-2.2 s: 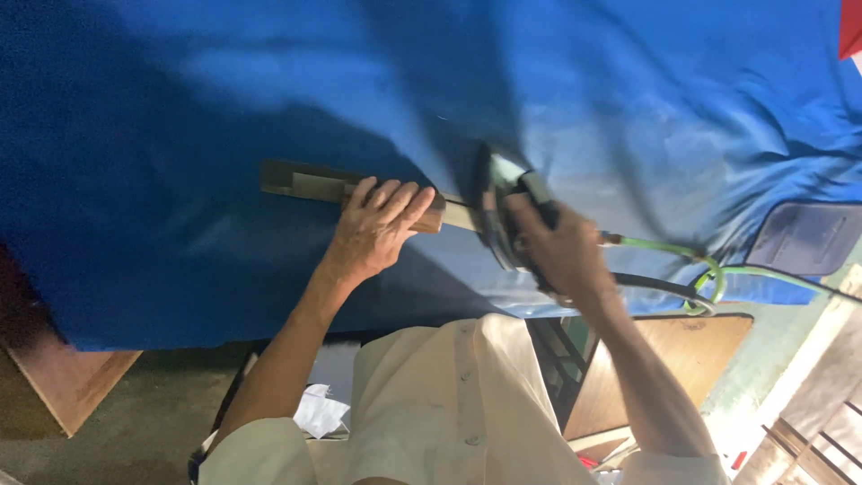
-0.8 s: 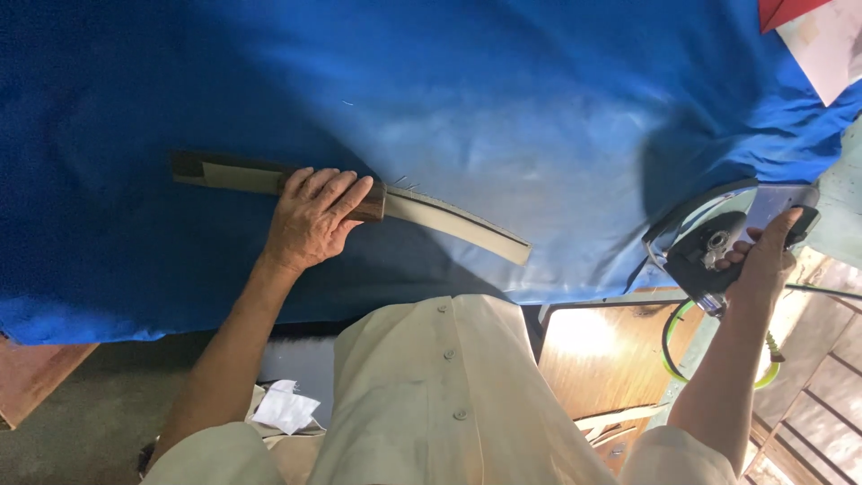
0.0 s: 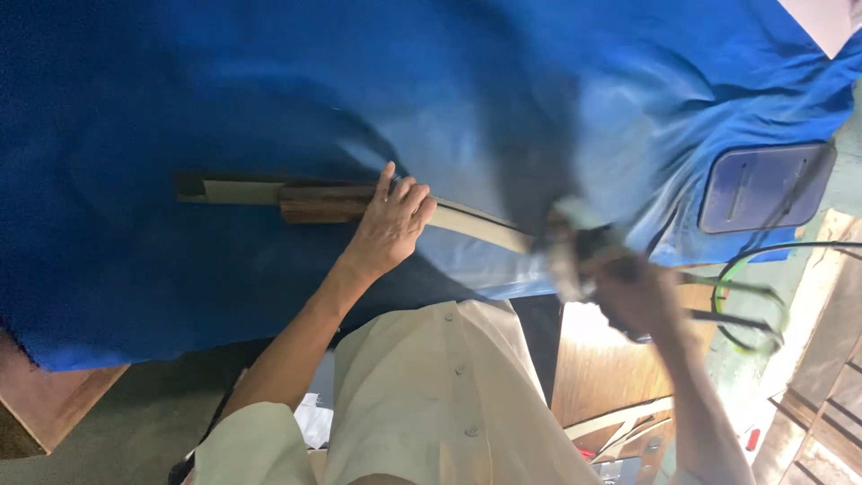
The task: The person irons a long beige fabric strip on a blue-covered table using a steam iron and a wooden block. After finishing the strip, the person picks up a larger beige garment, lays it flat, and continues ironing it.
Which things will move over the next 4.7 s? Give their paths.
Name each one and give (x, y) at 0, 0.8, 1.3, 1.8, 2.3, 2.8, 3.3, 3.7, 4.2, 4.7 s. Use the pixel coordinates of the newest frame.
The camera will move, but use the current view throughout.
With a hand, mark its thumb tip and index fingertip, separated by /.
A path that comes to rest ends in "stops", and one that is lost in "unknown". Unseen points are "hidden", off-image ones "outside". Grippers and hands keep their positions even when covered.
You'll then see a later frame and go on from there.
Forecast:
black and silver steam iron: (586, 259) (491, 251) (464, 226) (456, 202) (619, 230) (741, 221) (735, 222) (717, 217) stops
brown wooden block: (331, 203) (331, 203) (331, 203) (334, 199) (414, 201) (420, 207) (326, 202) (450, 227) (436, 220) (318, 51)
left hand: (423, 205)/(422, 208) (434, 199)/(432, 202) (395, 186)/(388, 176) (379, 212)/(373, 167) (456, 217)/(463, 182) (457, 219)/(465, 185) (368, 228)/(373, 183) (441, 232)/(466, 219) (433, 223)/(455, 210) (274, 209)/(243, 149)
right hand: (610, 257)/(604, 262) (473, 295)/(493, 289) (445, 276)/(475, 265) (435, 243)/(472, 239) (641, 191)/(633, 233) (787, 177)/(759, 213) (810, 201)/(809, 220) (669, 204)/(689, 190) (563, 234)/(584, 220) (445, 287)/(436, 285)

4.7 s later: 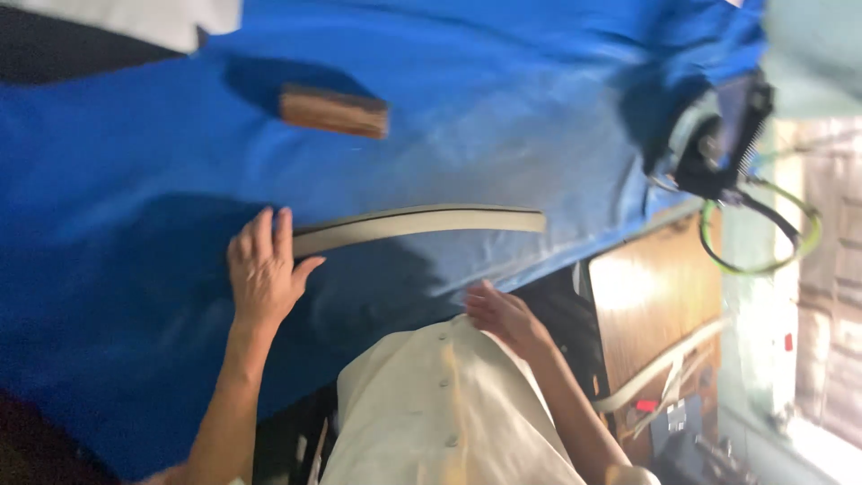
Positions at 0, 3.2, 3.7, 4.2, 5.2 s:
beige trousers with white pockets: hidden (277, 413) (247, 426) outside (294, 152)
left hand: (325, 256)/(291, 211) (285, 434)/(284, 433) outside outside (391, 232)/(368, 237)

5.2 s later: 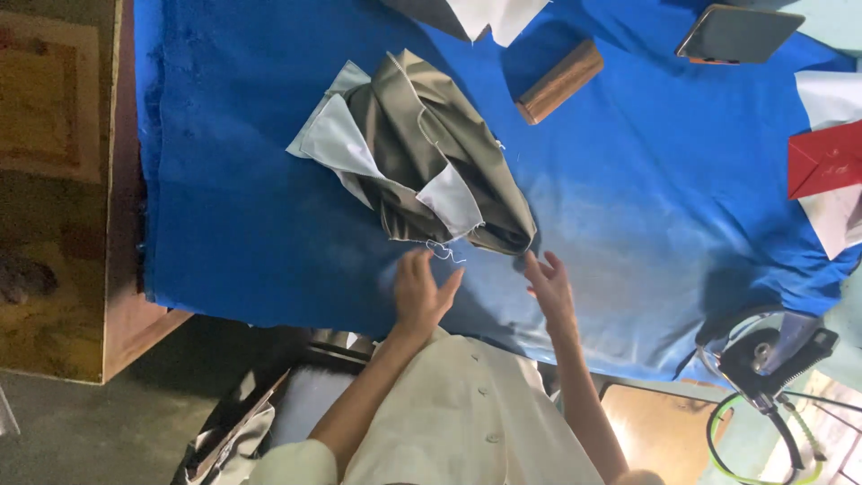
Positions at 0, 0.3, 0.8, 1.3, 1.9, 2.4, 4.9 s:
beige trousers with white pockets: (424, 151) (422, 149) (425, 156) (431, 154) (395, 251) (410, 266) (412, 334)
loose white thread: (444, 252) (447, 250) (428, 262) hidden hidden hidden hidden
left hand: (451, 262)/(431, 253) (440, 253)/(427, 234) (405, 287)/(405, 285) (377, 247)/(368, 250) (83, 142)/(94, 128) (156, 192)/(161, 196) unknown
right hand: (528, 252)/(545, 253) (514, 237)/(547, 235) (517, 248)/(526, 245) (514, 241)/(500, 250) (646, 281)/(652, 285) (583, 306)/(584, 288) (693, 342)/(691, 344)

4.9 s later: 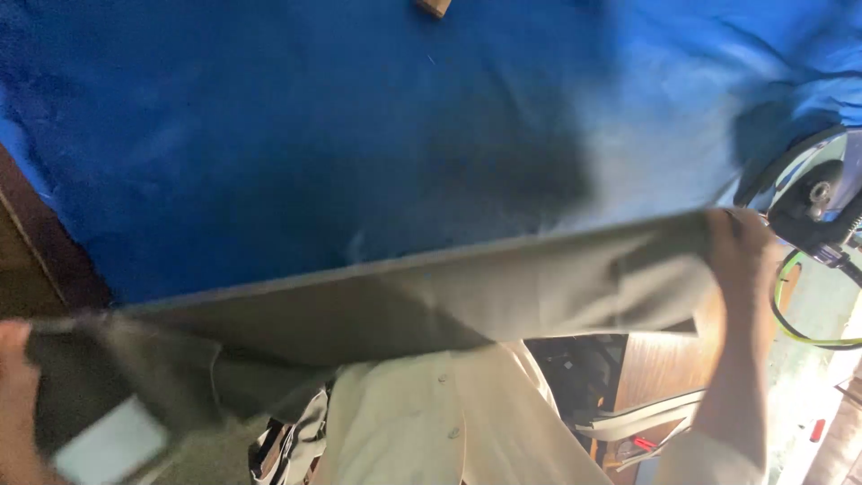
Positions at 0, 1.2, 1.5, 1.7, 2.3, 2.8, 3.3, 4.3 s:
beige trousers with white pockets: (391, 307) (400, 227) (394, 219) (382, 226) (387, 222) (387, 236) (394, 224) (375, 224)
right hand: (722, 213)/(723, 214) (656, 222)/(674, 231) (644, 233)/(673, 239) (640, 228)/(639, 240) (661, 214)/(664, 220) (666, 168)/(672, 148) (672, 142)/(675, 148) (525, 187)/(534, 173)

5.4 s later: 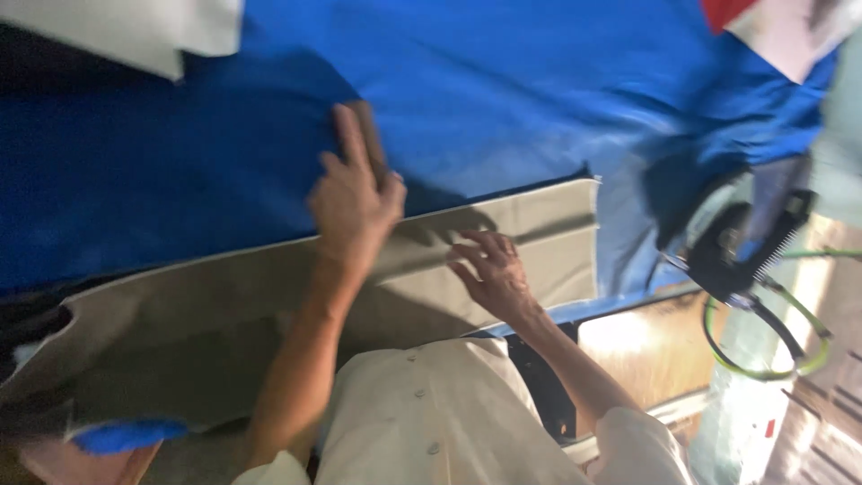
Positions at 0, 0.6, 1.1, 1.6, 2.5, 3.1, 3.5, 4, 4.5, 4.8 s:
black and silver steam iron: (730, 240) (730, 240) (730, 240) (710, 253) (298, 287) (508, 239) (506, 238) (545, 243) (521, 241) (444, 250)
brown wooden block: (364, 148) (382, 191) (382, 191) (382, 191) (382, 191) (382, 191) (368, 179) (340, 47) stops
left hand: (390, 176)/(332, 107) (324, 278)/(303, 256) (345, 283)/(322, 255) (338, 292)/(314, 267) (220, 314)/(189, 291) (362, 283)/(362, 273) (420, 221)/(375, 181) (401, 257)/(411, 241) (385, 271)/(396, 261) (300, 276)/(306, 259)
right hand: (449, 264)/(453, 249) (551, 212)/(563, 194) unknown

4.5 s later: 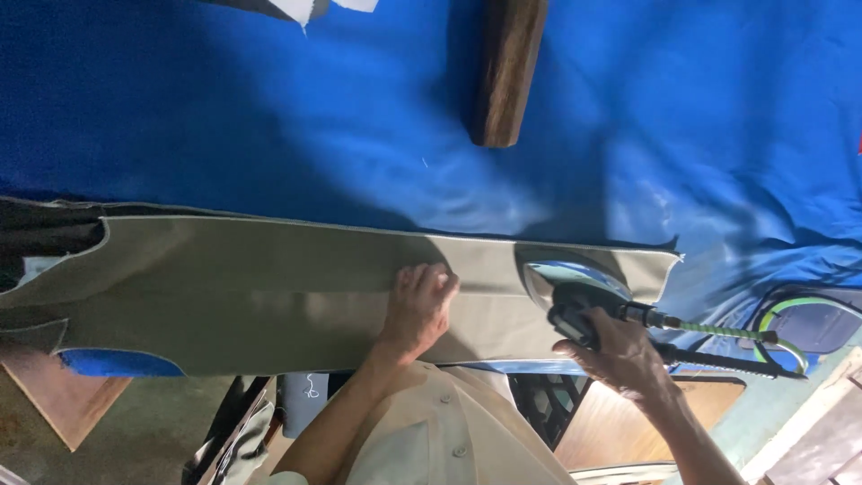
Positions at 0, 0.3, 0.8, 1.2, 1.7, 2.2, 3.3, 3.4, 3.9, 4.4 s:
black and silver steam iron: (579, 299) (500, 295) (453, 299) (529, 302) (478, 320) (292, 295) (314, 320) stops
brown wooden block: (509, 70) (509, 70) (509, 70) (435, 173) (435, 206) stops
left hand: (433, 288)/(449, 282) (347, 268)/(360, 255) (531, 125)/(478, 49) (467, 195)/(455, 116) (381, 289)/(370, 258) (180, 293)/(164, 263) outside outside (150, 315)/(140, 288) (220, 306)/(207, 275)
right hand: (561, 347)/(578, 321) (481, 349)/(494, 310) (414, 347)/(450, 322) (505, 346)/(530, 321) (464, 354)/(486, 326) (296, 317)/(340, 302) (167, 266)/(186, 219) (159, 268)/(162, 229) (182, 261)/(185, 218) (195, 281)/(178, 255)

